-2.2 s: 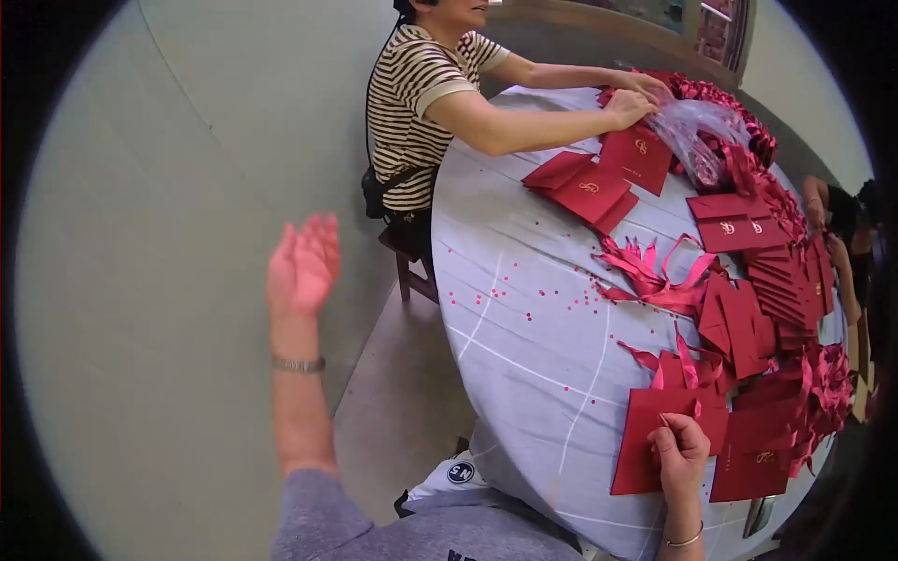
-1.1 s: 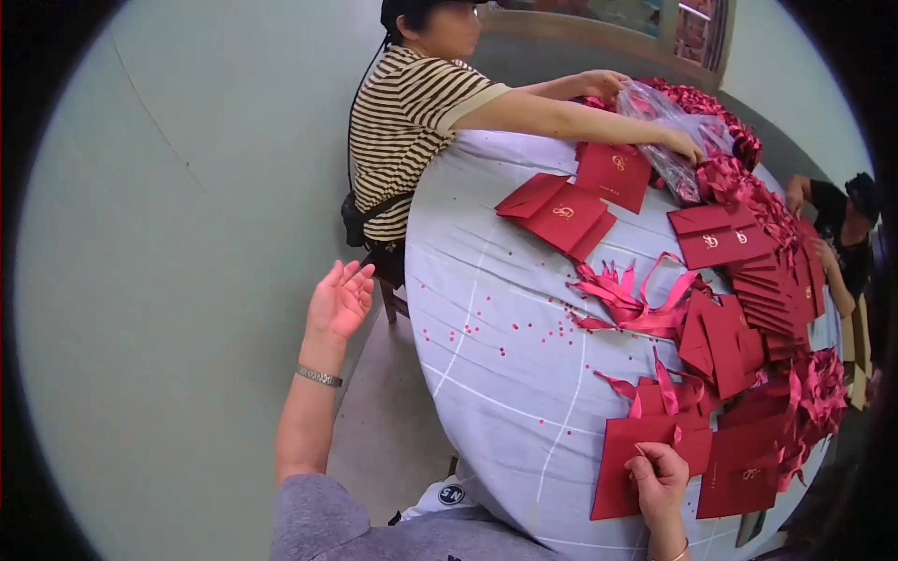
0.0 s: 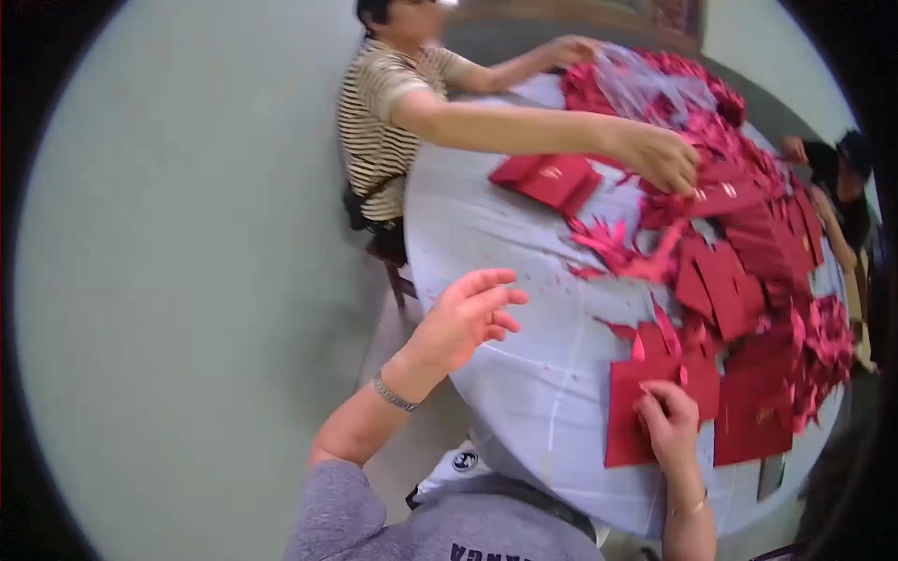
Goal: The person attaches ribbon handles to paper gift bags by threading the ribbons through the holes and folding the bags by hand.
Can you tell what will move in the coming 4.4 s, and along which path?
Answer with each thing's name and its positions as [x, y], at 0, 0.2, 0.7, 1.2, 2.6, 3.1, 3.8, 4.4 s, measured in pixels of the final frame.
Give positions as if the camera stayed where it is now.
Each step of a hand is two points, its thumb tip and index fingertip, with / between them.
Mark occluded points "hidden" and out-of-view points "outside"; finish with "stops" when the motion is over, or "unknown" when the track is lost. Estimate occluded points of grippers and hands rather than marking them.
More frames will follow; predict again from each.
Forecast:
left hand: [501, 289]/[511, 280] [597, 337]/[602, 316] [634, 378]/[635, 363] [615, 379]/[615, 369] [615, 369]/[616, 366] [624, 375]/[630, 362] [526, 196]/[515, 188] [380, 208]/[400, 215]
right hand: [645, 396]/[642, 388] [639, 383]/[635, 372] [644, 400]/[643, 392] [649, 381]/[649, 371] [637, 387]/[639, 387] [637, 391]/[640, 395] [660, 380]/[663, 375] [662, 389]/[664, 385]

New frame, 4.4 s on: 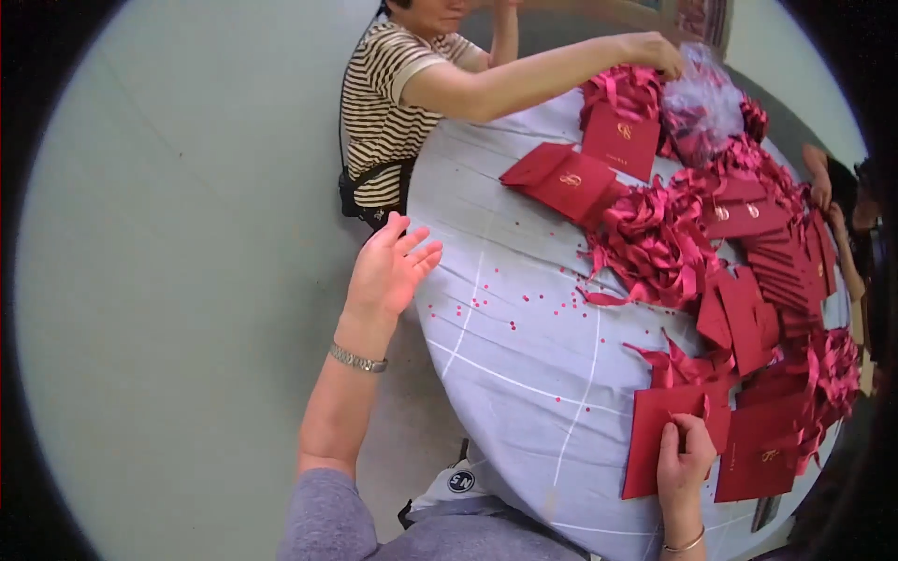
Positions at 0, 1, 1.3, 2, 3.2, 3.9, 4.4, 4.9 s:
left hand: [390, 211]/[411, 218] [375, 346]/[382, 351] unknown

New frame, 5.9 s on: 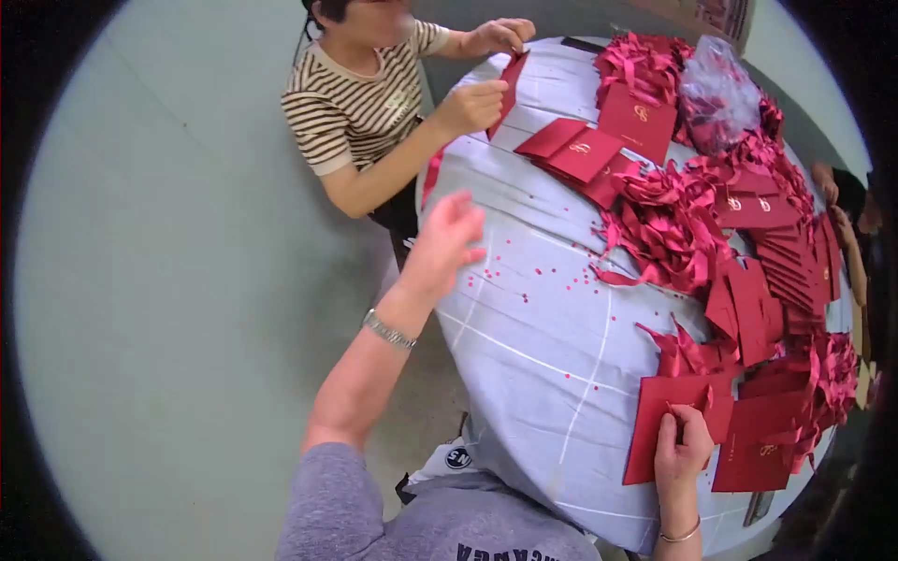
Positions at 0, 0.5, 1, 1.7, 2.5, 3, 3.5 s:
left hand: [485, 217]/[481, 204] [426, 228]/[429, 218] [518, 194]/[515, 186] [684, 227]/[682, 228] [647, 380]/[649, 373] [674, 374]/[668, 369] [655, 384]/[656, 375]
right hand: [670, 416]/[674, 409] [670, 420]/[674, 415] [670, 418]/[673, 412] [671, 413]/[674, 407] [671, 403]/[676, 396] [695, 407]/[693, 403] [678, 403]/[682, 398]

